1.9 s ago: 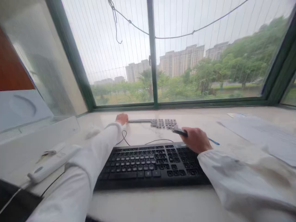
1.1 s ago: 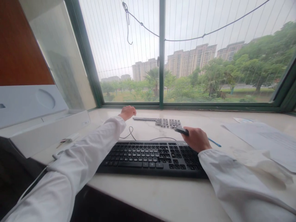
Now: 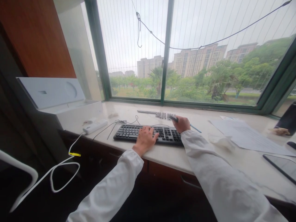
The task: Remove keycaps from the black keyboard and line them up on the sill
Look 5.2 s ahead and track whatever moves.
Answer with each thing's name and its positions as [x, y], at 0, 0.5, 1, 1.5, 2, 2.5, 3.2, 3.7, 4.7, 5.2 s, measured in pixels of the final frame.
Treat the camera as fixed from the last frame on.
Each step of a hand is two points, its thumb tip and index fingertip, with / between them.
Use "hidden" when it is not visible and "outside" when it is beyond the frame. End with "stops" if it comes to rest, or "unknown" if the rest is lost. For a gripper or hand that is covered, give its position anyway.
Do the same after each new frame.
dark grey keycap puller tool: [174, 119] [170, 111] [165, 116] [166, 117] [164, 115] [156, 117] [155, 119] [153, 120] stops
left hand: [159, 134]/[155, 130] [153, 131]/[155, 130] [151, 131]/[155, 131] [150, 131]/[155, 131] [150, 131]/[155, 131] [153, 131]/[154, 132] stops
right hand: [173, 119]/[174, 122] [163, 112]/[167, 116] [158, 116]/[162, 120] [159, 116]/[163, 121] [157, 116]/[162, 120] [150, 118]/[153, 124] [149, 120]/[154, 125] [148, 121]/[153, 126] stops

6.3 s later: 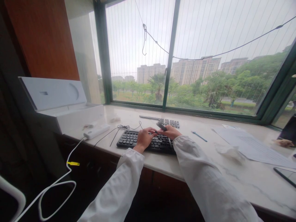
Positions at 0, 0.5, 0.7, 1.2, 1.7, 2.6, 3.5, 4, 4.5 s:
dark grey keycap puller tool: [162, 126] [170, 124] [176, 125] [180, 128] [179, 129] [179, 129] [180, 126] [181, 121] [168, 122]
small black keycap: [153, 132] [156, 131] [152, 124] [156, 118] [158, 119] [158, 120] hidden hidden hidden
left hand: [158, 134]/[157, 132] [156, 132]/[156, 130] [153, 126]/[153, 124] [155, 120]/[156, 119] [157, 120]/[157, 119] [158, 120]/[158, 119] [159, 124]/[160, 125] [155, 136]/[156, 137] [156, 138]/[157, 138]
right hand: [157, 132]/[159, 135] [170, 126]/[170, 129] [178, 126]/[178, 129] [183, 129]/[183, 131] [183, 130]/[182, 132] [182, 130]/[182, 132] [181, 128]/[180, 131] [174, 118]/[177, 128] [161, 118]/[163, 128]

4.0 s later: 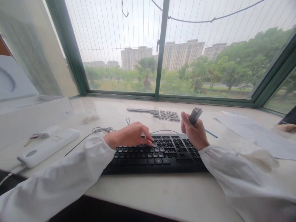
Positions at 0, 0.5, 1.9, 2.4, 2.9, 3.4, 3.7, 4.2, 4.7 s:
dark grey keycap puller tool: [194, 117] [173, 121] [159, 128] [159, 132] [157, 134] [162, 137] [170, 119] [164, 123] [167, 123]
left hand: [154, 146]/[154, 144] [154, 148]/[155, 145] [154, 146]/[153, 144] [154, 146]/[151, 145] [153, 146]/[151, 144] [153, 146]/[150, 145] [156, 140]/[154, 139] [154, 129]/[154, 128] [149, 130]/[149, 127]
right hand: [182, 114]/[185, 128] [161, 116]/[166, 131] [145, 128]/[153, 141] [146, 130]/[151, 142] [144, 131]/[151, 142] [146, 133]/[155, 145] [159, 117]/[163, 129] [155, 128]/[157, 132] [172, 125]/[171, 127]

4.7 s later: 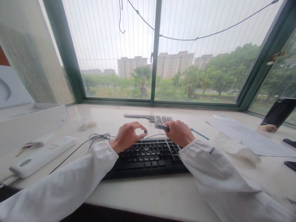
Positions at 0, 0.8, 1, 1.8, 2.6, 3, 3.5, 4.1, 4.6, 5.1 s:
dark grey keycap puller tool: [162, 127] [169, 128] [170, 128] [171, 128] [170, 128] [171, 126] [178, 115] [162, 124] [160, 126] [159, 126]
small black keycap: [146, 131] [143, 119] [143, 118] [146, 118] hidden hidden hidden hidden hidden hidden
left hand: [146, 134]/[146, 131] [143, 121]/[142, 121] [144, 119]/[143, 118] [145, 119]/[145, 117] [145, 117]/[144, 115] [143, 125]/[142, 124] [144, 151]/[145, 146] stops
right hand: [167, 129]/[166, 131] [175, 132]/[174, 129] [176, 132]/[175, 128] [177, 131]/[176, 129] [177, 130]/[175, 128] [177, 129]/[176, 128] [167, 112]/[171, 124] [152, 120]/[157, 135] [149, 122]/[154, 135] [148, 122]/[153, 136]

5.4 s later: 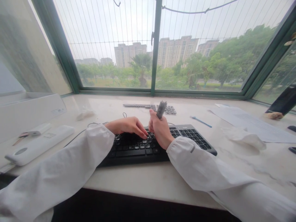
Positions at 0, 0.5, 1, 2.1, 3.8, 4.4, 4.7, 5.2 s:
dark grey keycap puller tool: [161, 111] [162, 110] [161, 109] [161, 111] [157, 116] [163, 111] stops
left hand: [147, 139]/[147, 136] [147, 139]/[147, 137] [150, 137]/[150, 136] [151, 142]/[147, 137] [149, 138]/[146, 136] [152, 143]/[150, 138] stops
right hand: [150, 110]/[154, 122] [152, 107]/[157, 119] [151, 108]/[155, 120] [150, 110]/[155, 122] [146, 114]/[149, 127] [152, 109]/[155, 122] [150, 110]/[152, 124] [151, 109]/[154, 121]

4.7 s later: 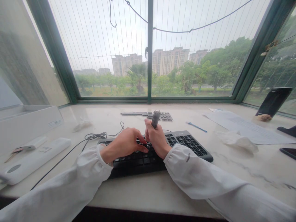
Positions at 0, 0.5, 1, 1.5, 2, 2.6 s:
dark grey keycap puller tool: [155, 120] [156, 119] [151, 122] [144, 133] [133, 154] [138, 139]
left hand: [149, 151]/[148, 144] [149, 151]/[146, 144] [147, 146]/[143, 145] [143, 144]/[139, 145] [140, 143]/[140, 146] [145, 147]/[144, 146]
right hand: [146, 119]/[149, 132] [147, 118]/[151, 129] [140, 122]/[144, 135] [135, 133]/[139, 141] [125, 151]/[131, 155] [140, 137]/[143, 134]

